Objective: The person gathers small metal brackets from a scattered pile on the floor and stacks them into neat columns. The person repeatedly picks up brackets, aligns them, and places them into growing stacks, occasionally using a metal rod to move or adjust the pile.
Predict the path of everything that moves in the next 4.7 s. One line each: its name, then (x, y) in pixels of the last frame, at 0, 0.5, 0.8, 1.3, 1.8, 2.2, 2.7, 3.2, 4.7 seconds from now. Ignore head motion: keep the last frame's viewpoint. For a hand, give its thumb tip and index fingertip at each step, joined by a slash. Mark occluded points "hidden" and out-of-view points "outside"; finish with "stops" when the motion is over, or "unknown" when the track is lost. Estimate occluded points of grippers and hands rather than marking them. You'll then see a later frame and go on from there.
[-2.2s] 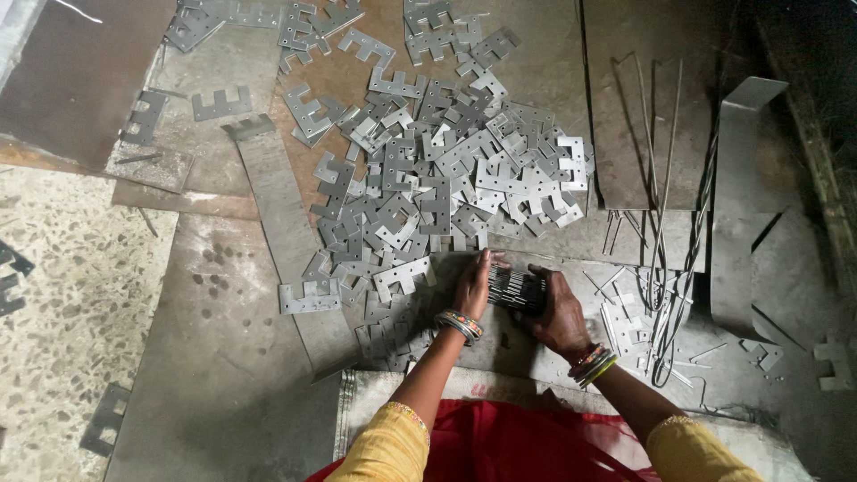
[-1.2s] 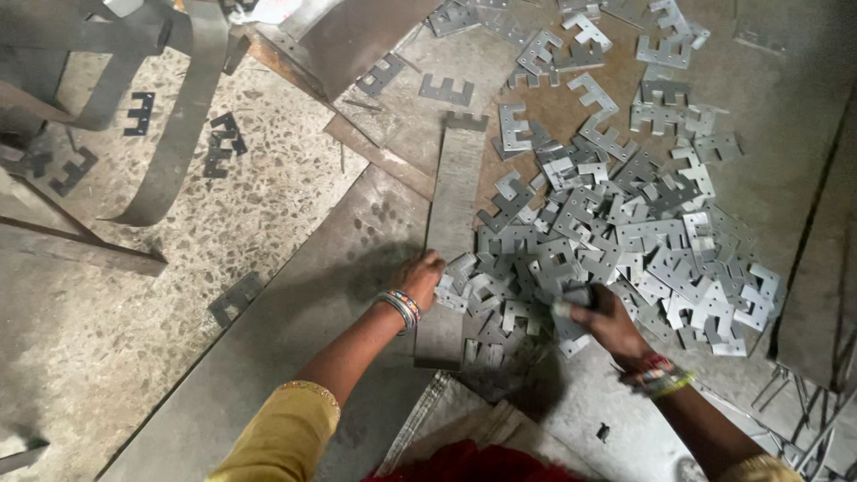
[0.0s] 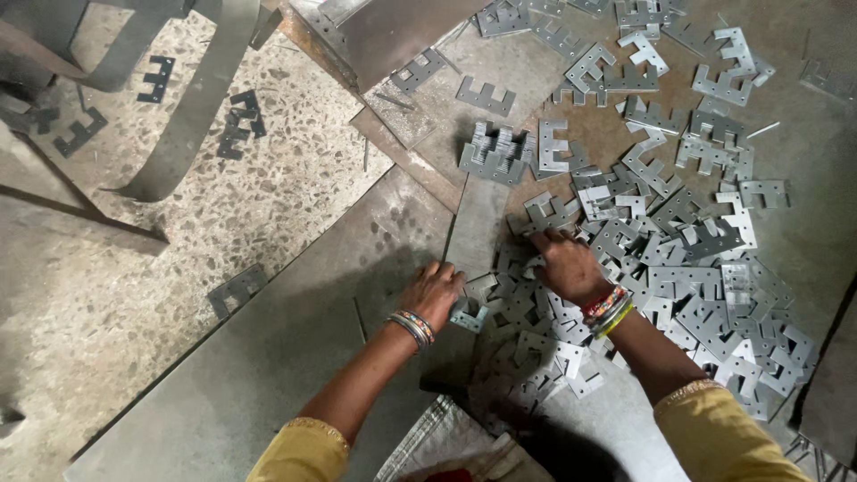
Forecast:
stack of E-shaped metal brackets: (470, 305) (463, 286) (475, 304) (459, 299) (472, 304) (476, 312) (471, 324) (454, 312) (452, 328)
left hand: (443, 291)/(458, 280) (463, 294)/(466, 275) (473, 290)/(491, 292) (452, 281)/(467, 277) (464, 284)/(490, 288) (458, 284)/(497, 297) (448, 284)/(492, 299) (423, 285)/(455, 290) (434, 290)/(469, 308)
right hand: (534, 271)/(532, 241) (544, 277)/(544, 247) (542, 296)/(522, 264) (526, 282)/(521, 259) (560, 309)/(551, 292) (550, 363)/(545, 324) (543, 307)/(563, 284) (519, 307)/(520, 289) (510, 322)/(523, 310)

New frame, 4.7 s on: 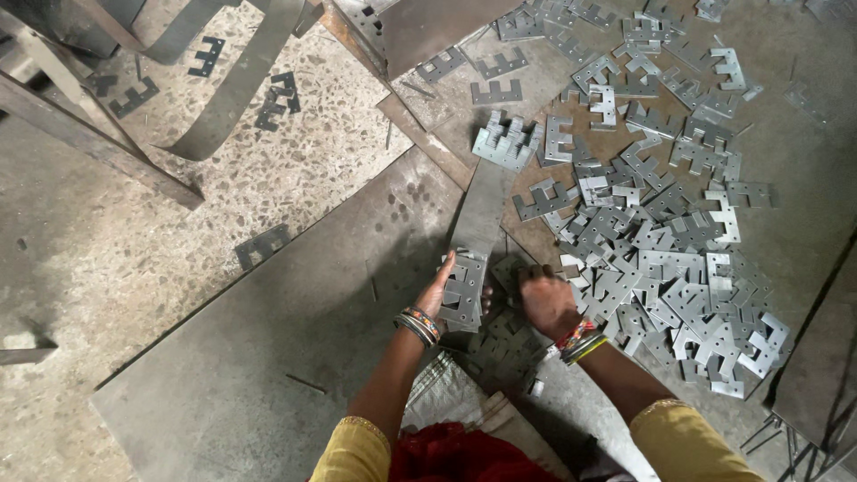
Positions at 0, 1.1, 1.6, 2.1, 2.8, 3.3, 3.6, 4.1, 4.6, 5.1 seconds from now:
stack of E-shaped metal brackets: (463, 289) (485, 271) (478, 279) (470, 284) (452, 289) (447, 297) (443, 293) (508, 141) stops
left hand: (449, 252)/(480, 273) (469, 283)/(473, 271) (465, 293)/(461, 274) (461, 291)/(463, 276) (419, 258)/(440, 274) (435, 269)/(441, 252) (416, 261)/(438, 249) (475, 291)/(446, 259) (503, 281)/(490, 261) (564, 210)/(567, 192)
right hand: (516, 290)/(528, 281) (506, 389)/(520, 338) (511, 355)/(506, 330) (478, 324)/(484, 287) (461, 319)/(481, 273) (457, 315)/(465, 275) (458, 318)/(459, 283) (511, 180)/(505, 144) (654, 209)/(651, 179) (701, 269)/(682, 238)

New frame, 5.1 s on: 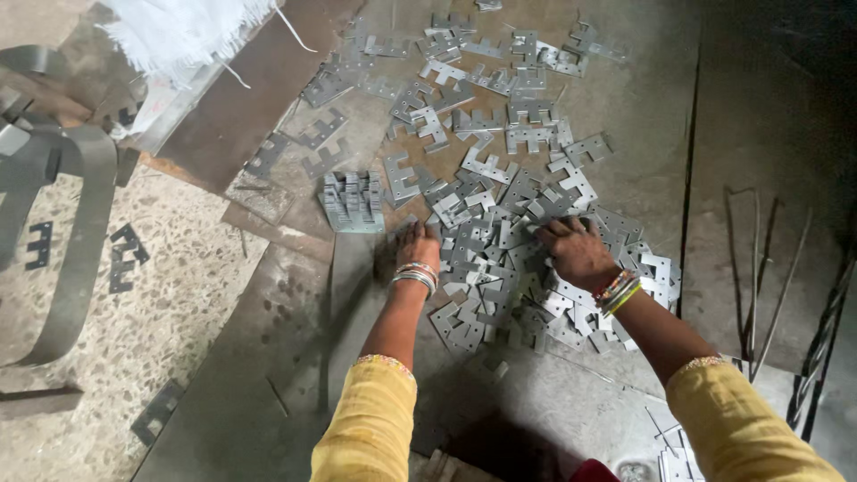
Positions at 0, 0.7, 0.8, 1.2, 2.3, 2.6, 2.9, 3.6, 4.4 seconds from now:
thick stack of E-shaped metal brackets: hidden (459, 294) (496, 313) (475, 367) (438, 373) (448, 380) (449, 378) (469, 375) (510, 383)
left hand: (428, 238)/(425, 220) (464, 285)/(461, 261) (486, 304)/(482, 283) (434, 325)/(479, 337) (430, 351)/(439, 339) (433, 351)/(442, 335) (433, 347)/(452, 341) (464, 345)/(477, 341) (514, 364)/(519, 352)
right hand: (559, 254)/(533, 230) (535, 309)/(531, 301) (525, 325)/(522, 317) (525, 372)/(510, 353) (498, 336)/(477, 303) (518, 315)/(508, 284) (501, 335)/(497, 314) (561, 337)/(552, 310) (597, 370)/(596, 351)

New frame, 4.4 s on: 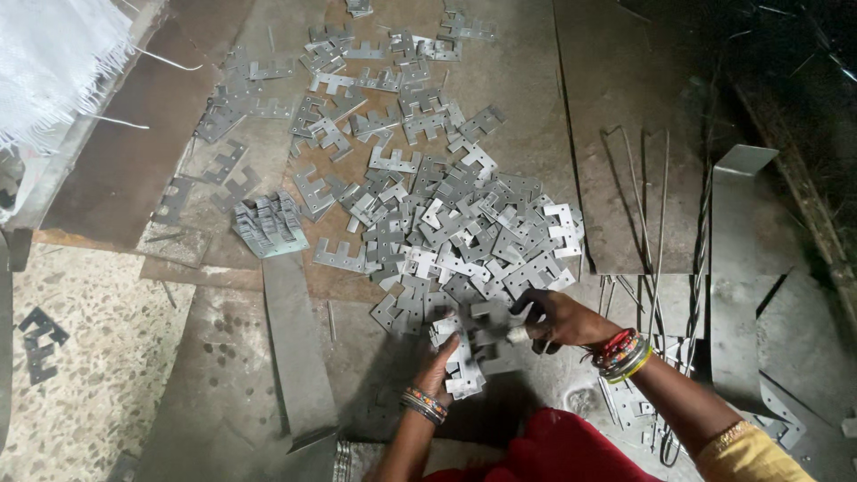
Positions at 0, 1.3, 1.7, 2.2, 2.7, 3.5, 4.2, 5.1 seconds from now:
thick stack of E-shaped metal brackets: (458, 357) (447, 362) (427, 370) (430, 373) (437, 373) (430, 357) (437, 363) (444, 374)
left hand: (457, 339)/(461, 327) (450, 346)/(456, 341) (429, 361)/(433, 346) (438, 359)/(450, 358) (437, 359)/(446, 348) (412, 340)/(432, 333) (416, 339)/(439, 338) (431, 344)/(446, 337)
right hand: (527, 321)/(524, 305) (514, 284)/(500, 274) (236, 53)/(216, 23) (519, 204)/(512, 189) (508, 217)/(506, 205) (461, 270)/(444, 245) (480, 292)/(474, 266) (522, 303)/(498, 279)

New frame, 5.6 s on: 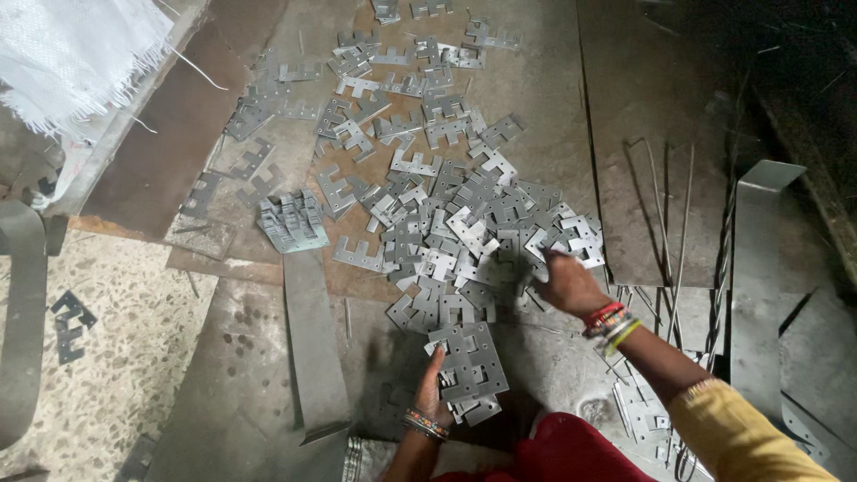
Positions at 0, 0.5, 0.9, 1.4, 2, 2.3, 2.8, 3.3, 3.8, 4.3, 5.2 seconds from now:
left hand: (440, 352)/(459, 347) (457, 344)/(466, 338) (458, 344)/(468, 341) (445, 337)/(462, 333) (446, 348)/(458, 343) (429, 342)/(454, 339) (451, 356)/(462, 355) (454, 357)/(468, 352) (456, 354)/(469, 349) (459, 354)/(472, 355) (452, 359)/(466, 355)
right hand: (538, 278)/(537, 248) (545, 303)/(536, 288) (568, 267)/(590, 246) (531, 319)/(529, 302) (532, 304)/(533, 278) (529, 317)/(510, 303) (569, 310)/(555, 287) (568, 309)/(554, 290) (530, 316)/(531, 296) (544, 327)/(547, 306) (570, 305)/(602, 286)

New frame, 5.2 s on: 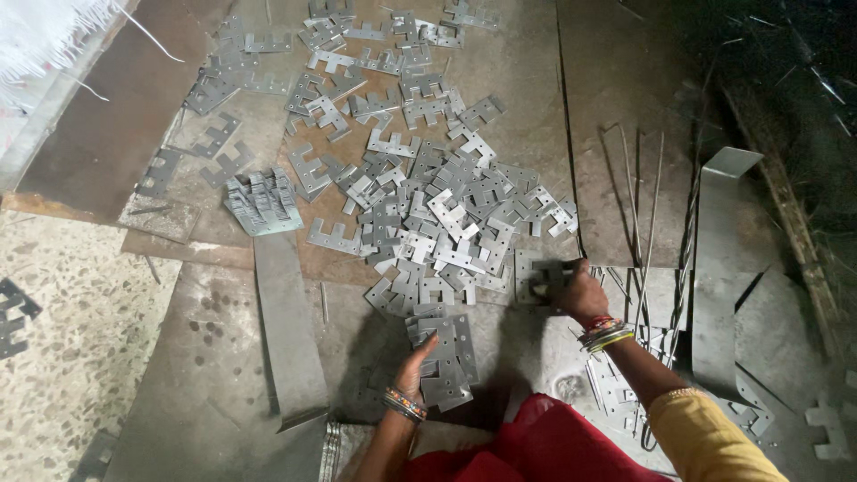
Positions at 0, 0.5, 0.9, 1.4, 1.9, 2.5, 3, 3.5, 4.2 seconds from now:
thick stack of E-shaped metal brackets: (443, 359) (447, 355) (444, 348) (433, 350) (419, 347) (410, 347) (399, 355) (342, 372) (303, 351)
left hand: (431, 343)/(443, 339) (442, 344)/(450, 339) (431, 342)/(441, 331) (424, 346)/(432, 342) (408, 338)/(417, 331) (390, 336)/(405, 327) (382, 345)/(398, 332) (339, 360)/(342, 339) (302, 371)/(287, 321)
right hand: (547, 286)/(577, 268) (523, 287)/(546, 268) (527, 296)/(529, 284) (503, 255)/(480, 232) (469, 263)/(458, 238) (466, 324)/(477, 310) (469, 326)/(458, 313) (363, 353)/(357, 310) (299, 385)/(294, 323)

